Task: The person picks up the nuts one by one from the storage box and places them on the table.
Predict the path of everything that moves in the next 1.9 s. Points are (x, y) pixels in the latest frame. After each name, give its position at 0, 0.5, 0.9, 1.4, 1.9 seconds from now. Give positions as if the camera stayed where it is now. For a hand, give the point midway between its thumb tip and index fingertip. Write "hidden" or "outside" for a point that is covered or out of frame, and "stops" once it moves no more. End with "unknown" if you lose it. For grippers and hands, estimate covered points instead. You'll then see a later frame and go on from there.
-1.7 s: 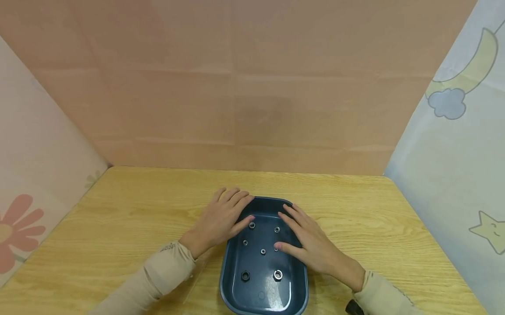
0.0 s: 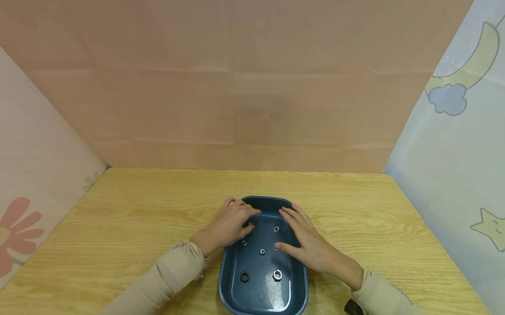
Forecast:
left hand: (261, 223) (260, 228) (258, 230) stops

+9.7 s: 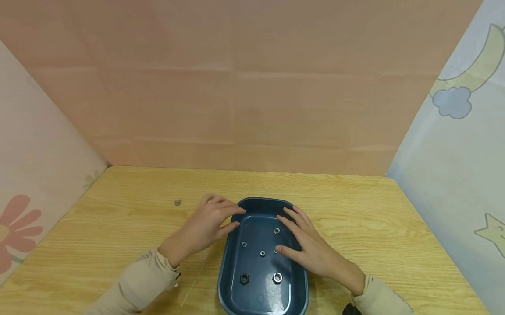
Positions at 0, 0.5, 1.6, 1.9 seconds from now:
left hand: (244, 222) (253, 229) (260, 238) (259, 240)

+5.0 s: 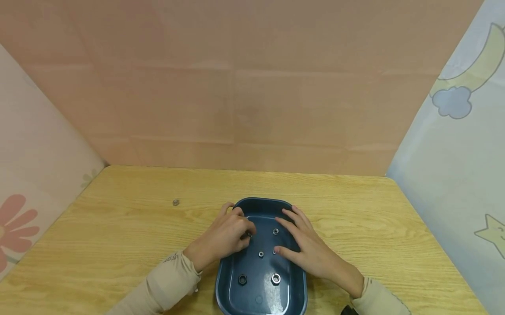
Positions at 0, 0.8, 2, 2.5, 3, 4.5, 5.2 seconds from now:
small silver hex nut: (249, 234) (250, 229) (227, 218) (213, 218) (202, 218) (171, 215) (161, 217)
left hand: (255, 240) (256, 235) (232, 223) (217, 222) (206, 222) (174, 219) (163, 221)

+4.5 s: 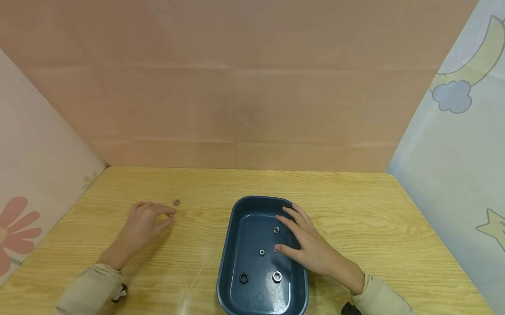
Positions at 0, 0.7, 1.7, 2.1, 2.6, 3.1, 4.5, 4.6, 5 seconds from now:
small silver hex nut: (171, 215) (161, 217) (157, 220) (156, 224) hidden hidden hidden hidden hidden
left hand: (175, 219) (164, 221) (159, 225) (158, 228) (158, 229) (158, 228) (187, 222) (189, 223) (200, 227)

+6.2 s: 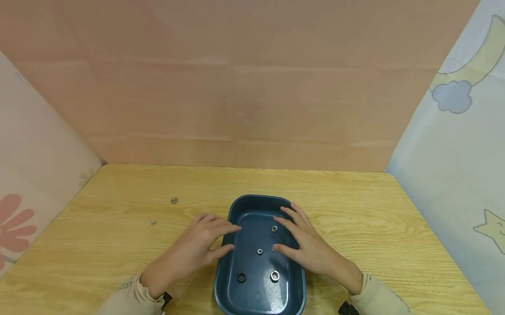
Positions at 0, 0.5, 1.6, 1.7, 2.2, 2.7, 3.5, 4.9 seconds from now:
large black hex nut: (241, 277) (241, 277) (241, 277) (241, 277) (241, 277) (241, 277) (242, 276) (248, 255)
left hand: (240, 243) (249, 256) (254, 268) (254, 269) (252, 278) (248, 284) (247, 284) (253, 262)

